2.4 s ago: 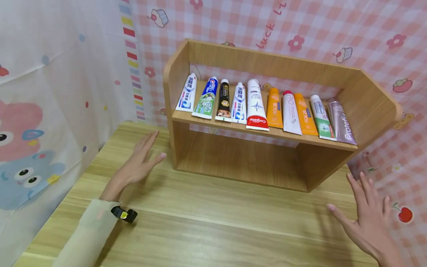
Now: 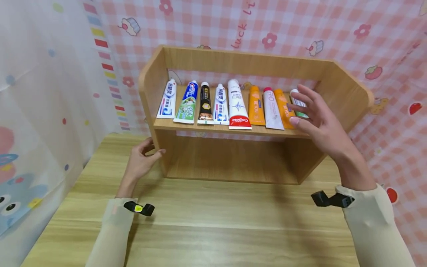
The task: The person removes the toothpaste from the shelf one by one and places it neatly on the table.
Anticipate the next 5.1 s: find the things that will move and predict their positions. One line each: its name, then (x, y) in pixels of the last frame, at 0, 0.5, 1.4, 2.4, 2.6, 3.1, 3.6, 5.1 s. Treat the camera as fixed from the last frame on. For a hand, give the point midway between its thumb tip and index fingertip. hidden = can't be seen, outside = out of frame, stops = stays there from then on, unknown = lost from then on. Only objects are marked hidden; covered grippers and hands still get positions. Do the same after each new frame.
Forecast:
right hand: (288, 105) (278, 93) (253, 85) (235, 93) (233, 96) (231, 96) (229, 99) (233, 95)

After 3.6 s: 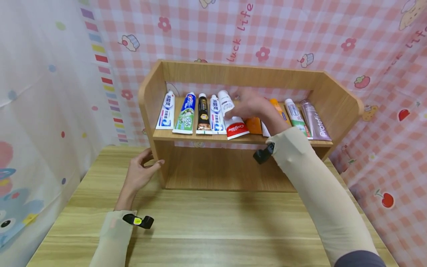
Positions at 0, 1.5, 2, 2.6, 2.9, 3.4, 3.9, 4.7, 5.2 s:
white and red Colgate toothpaste tube: (232, 115) (234, 110) (238, 112) (243, 120) (244, 128) (245, 143) (241, 158) (235, 184) (229, 195)
right hand: (226, 108) (230, 104) (236, 105) (241, 112) (243, 119) (244, 135) (240, 150) (235, 175) (228, 185)

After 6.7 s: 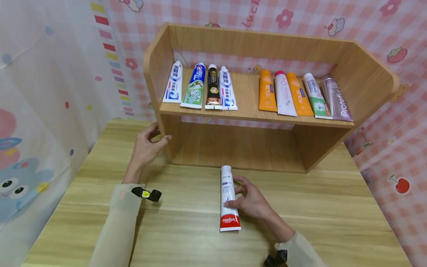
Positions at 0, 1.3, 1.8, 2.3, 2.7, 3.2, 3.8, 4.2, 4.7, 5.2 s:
right hand: (227, 188) (231, 187) (237, 172) (247, 158) (251, 148) (256, 132) (260, 101) (257, 86) (249, 73) (240, 73)

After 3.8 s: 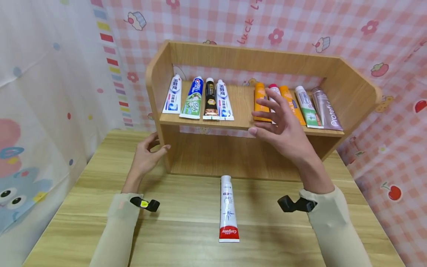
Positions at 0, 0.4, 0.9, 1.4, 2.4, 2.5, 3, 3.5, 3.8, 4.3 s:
right hand: (255, 110) (251, 97) (244, 85) (236, 85) (223, 95) (223, 96) (221, 96) (221, 98) (224, 97) (228, 94)

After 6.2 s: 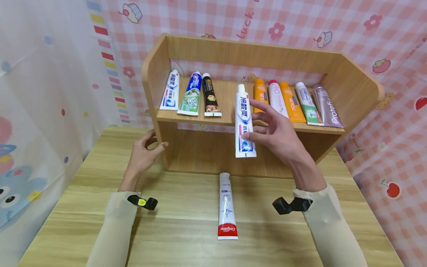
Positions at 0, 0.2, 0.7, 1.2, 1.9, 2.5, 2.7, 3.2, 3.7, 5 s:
white and blue toothpaste tube: (244, 122) (246, 129) (247, 145) (250, 160) (251, 179) (247, 199) (246, 201) (244, 202) stops
right hand: (244, 119) (245, 126) (247, 142) (249, 157) (249, 174) (245, 192) (244, 194) (241, 195) (240, 196) (254, 169)

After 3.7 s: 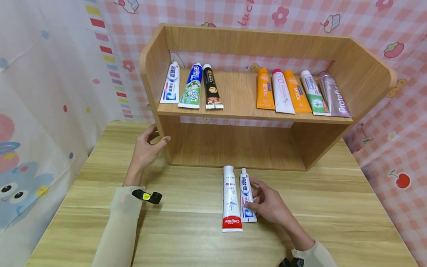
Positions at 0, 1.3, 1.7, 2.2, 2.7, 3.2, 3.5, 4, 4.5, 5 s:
right hand: (244, 190) (258, 163) (264, 149) (276, 129) (279, 105) (278, 89) (276, 82) (271, 76) (267, 75) (260, 76)

